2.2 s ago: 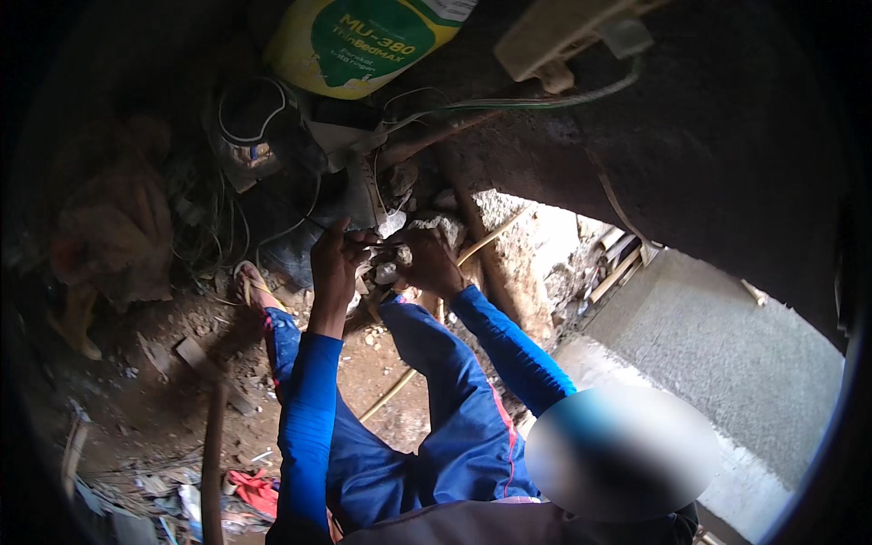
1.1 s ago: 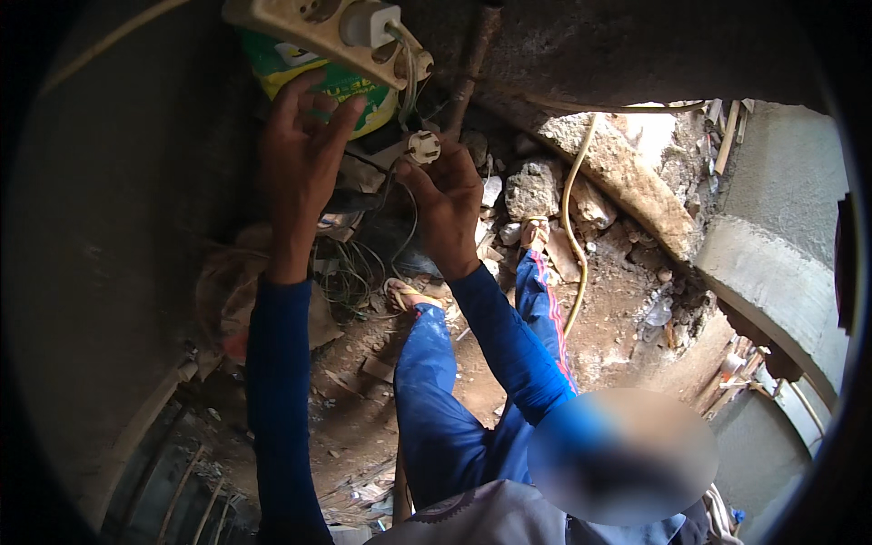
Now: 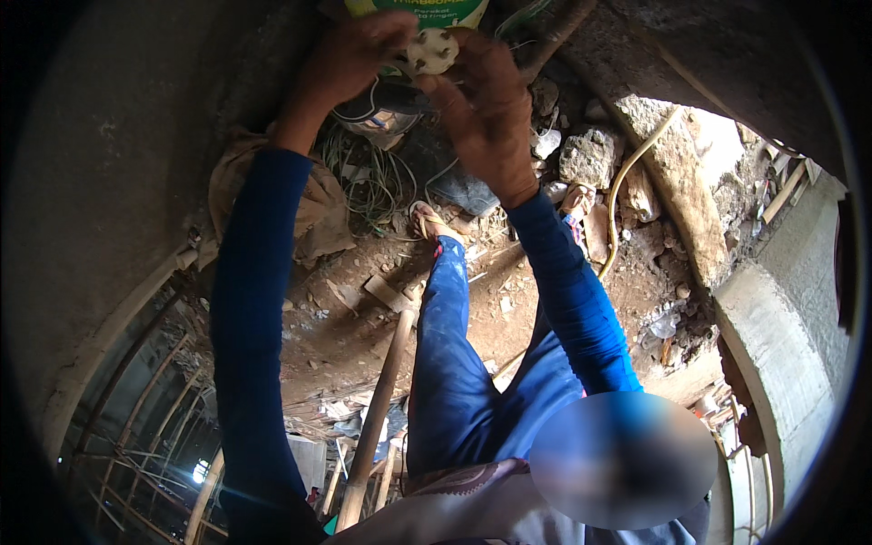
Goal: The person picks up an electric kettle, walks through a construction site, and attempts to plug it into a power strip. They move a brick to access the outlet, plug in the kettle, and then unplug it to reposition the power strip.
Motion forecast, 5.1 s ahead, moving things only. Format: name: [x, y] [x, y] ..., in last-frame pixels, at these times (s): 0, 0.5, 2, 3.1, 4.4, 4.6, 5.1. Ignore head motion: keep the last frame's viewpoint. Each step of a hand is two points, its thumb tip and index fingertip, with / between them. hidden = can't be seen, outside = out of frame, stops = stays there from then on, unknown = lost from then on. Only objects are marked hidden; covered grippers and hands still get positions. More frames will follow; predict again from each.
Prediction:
white round plug with black cord: [432, 52] [489, 53] [515, 72] [534, 75] hidden hidden hidden
left hand: [423, 53]/[416, 31] [402, 76]/[390, 60] outside [470, 26]/outside [475, 5]/outside [462, 12]/outside [473, 13]/outside
right hand: [422, 85]/[447, 40] [466, 85]/[506, 44] [522, 95]/[517, 56] [498, 70]/[505, 69] outside outside outside/[491, 5]

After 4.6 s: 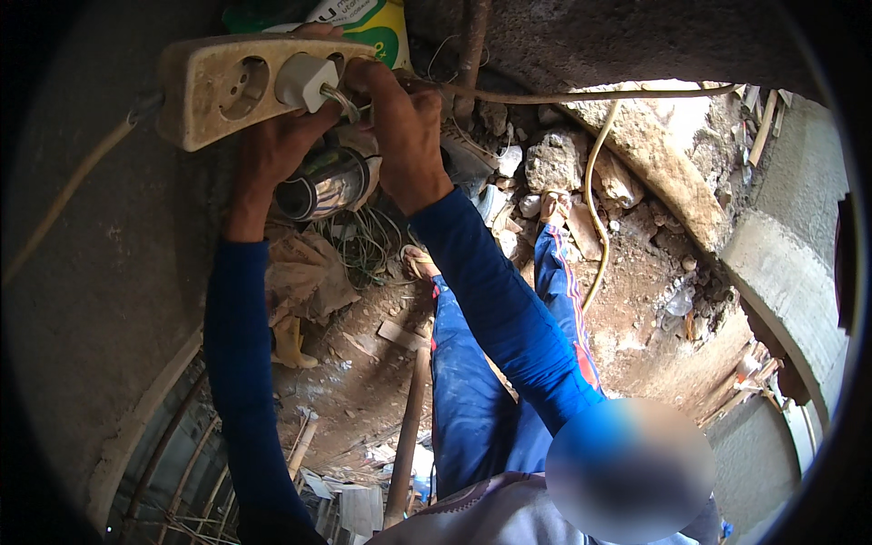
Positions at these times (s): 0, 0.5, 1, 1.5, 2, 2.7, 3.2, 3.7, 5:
white round plug with black cord: hidden hidden hidden hidden [364, 132] [300, 153] [290, 160] [287, 147] [273, 127]
beige power strip: [270, 83] [270, 87] [268, 81] [229, 118] [217, 135] [206, 139] [206, 151] [210, 144] [217, 128]
beige plug with tan cable: hidden hidden [372, 86] [470, 82] hidden hidden hidden hidden hidden
left hand: [338, 102]/[329, 47] [345, 101]/[334, 41] [323, 107]/[311, 53] [298, 120]/[282, 62] [287, 130]/[269, 74] [253, 137]/[258, 92] [256, 151]/[257, 96] [263, 137]/[252, 99] [257, 131]/[255, 112]
right hand: [363, 66]/[352, 73] [367, 72]/[360, 85] [383, 72]/[365, 79] [475, 81]/[464, 77] [368, 144]/[377, 106] [321, 157]/[333, 131] [309, 143]/[318, 153] [291, 141]/[301, 142] [339, 118]/[354, 134]

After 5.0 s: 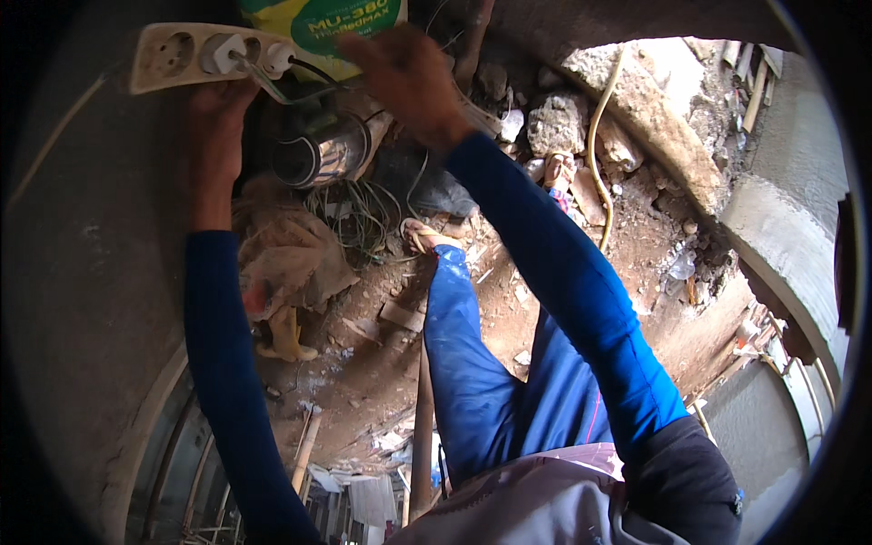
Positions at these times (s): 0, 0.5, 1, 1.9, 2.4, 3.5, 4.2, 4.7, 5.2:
white round plug with black cord: [278, 59] [220, 55] [198, 59] [176, 125] [176, 125] [176, 125] hidden hidden hidden
beige power strip: [211, 57] [175, 56] [160, 66] [140, 132] [140, 132] [140, 132] hidden hidden hidden
left hand: [252, 75]/[248, 59] [222, 63]/[209, 58] [187, 80]/[180, 78] [283, 182]/[268, 162] [297, 172]/[267, 159] [329, 171]/[273, 147] [459, 341]/[480, 361] [625, 208]/[603, 197] [632, 322]/[633, 317]
right hand: [353, 54]/[367, 75] [586, 355]/[590, 361] [551, 380]/[549, 378] [458, 268]/[459, 255] [308, 106]/[289, 93] [328, 113]/[304, 91] [643, 365]/[625, 363] [562, 417]/[558, 417] [582, 450]/[583, 438]

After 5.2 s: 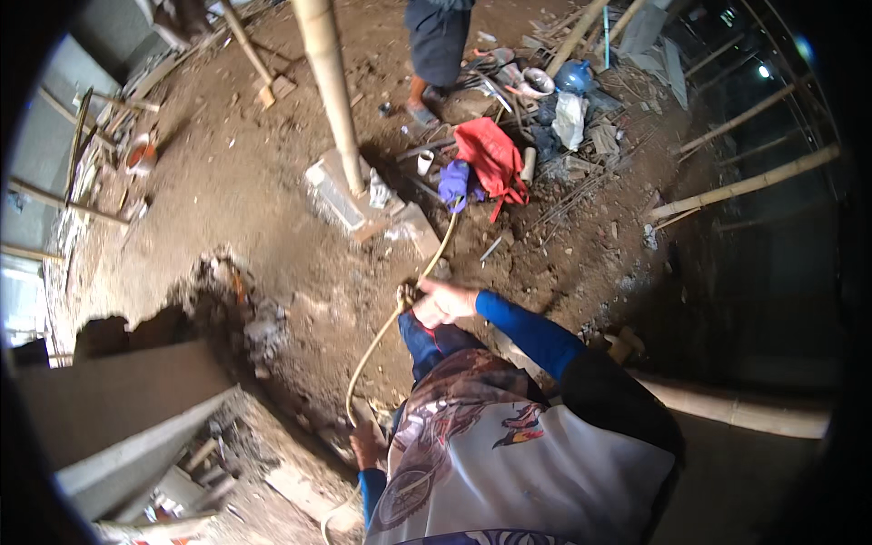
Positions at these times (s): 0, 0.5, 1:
left hand: [371, 428]/[370, 429] [310, 299]/[305, 298] [315, 16]/[267, 4]
right hand: [425, 281]/[422, 300] [513, 74]/[495, 83] [527, 78]/[512, 85]

